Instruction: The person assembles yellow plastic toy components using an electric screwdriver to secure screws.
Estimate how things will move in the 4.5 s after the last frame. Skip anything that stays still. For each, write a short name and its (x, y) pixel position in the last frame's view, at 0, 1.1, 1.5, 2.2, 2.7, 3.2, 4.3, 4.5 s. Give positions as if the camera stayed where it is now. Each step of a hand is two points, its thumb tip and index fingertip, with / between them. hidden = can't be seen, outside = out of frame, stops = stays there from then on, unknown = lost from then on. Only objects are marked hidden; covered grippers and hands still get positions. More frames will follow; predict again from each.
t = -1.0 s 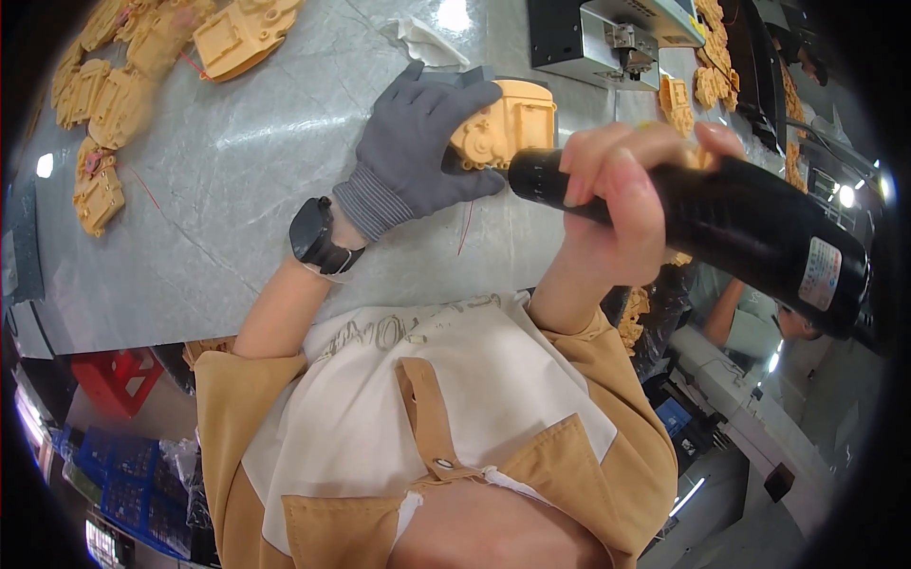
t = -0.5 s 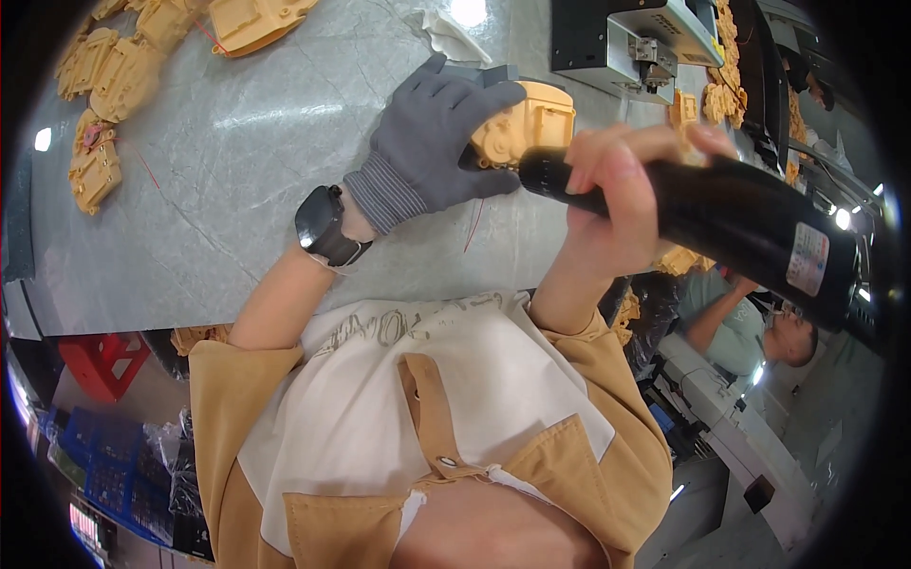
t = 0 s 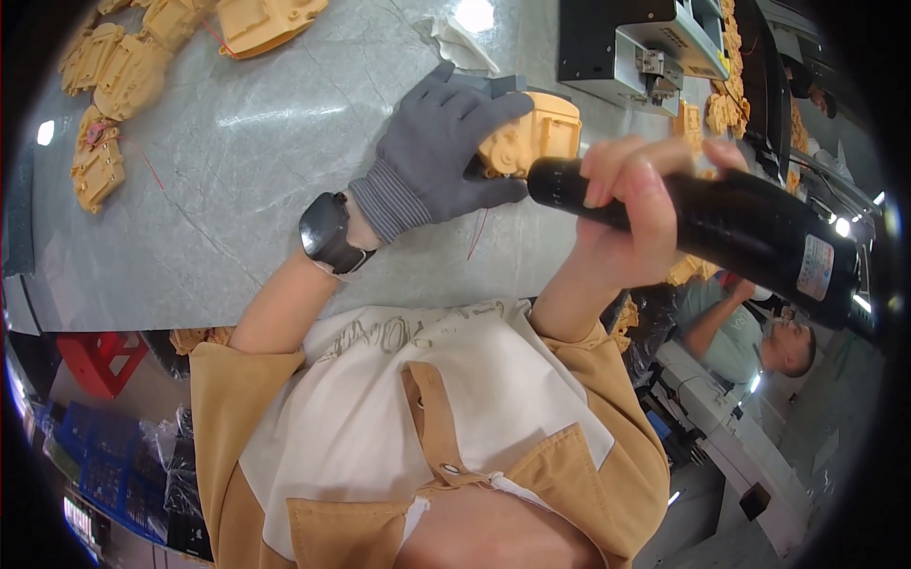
black electric screwdriver: (705, 218) (679, 235) (688, 236) (696, 200) (706, 216) (706, 234) (695, 228) (691, 225)
right hand: (646, 173)/(721, 130) (609, 175)/(698, 147) (643, 194)/(724, 153) (677, 177)/(720, 138) (700, 195)/(743, 156) (689, 202)/(747, 161) (662, 189)/(728, 149) (653, 182)/(721, 146)

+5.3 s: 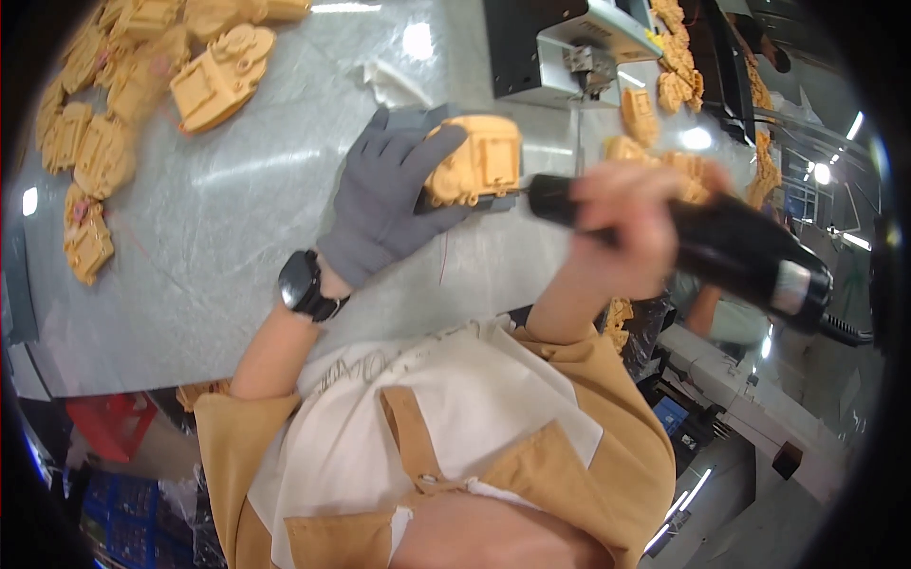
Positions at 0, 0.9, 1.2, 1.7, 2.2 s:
black electric screwdriver: (688, 236) (726, 232) (745, 105) (719, 200) (677, 215)
right hand: (653, 193)/(678, 177) (699, 167)/(749, 153) (704, 52)/(737, 54) (676, 157)/(726, 127) (615, 173)/(685, 126)

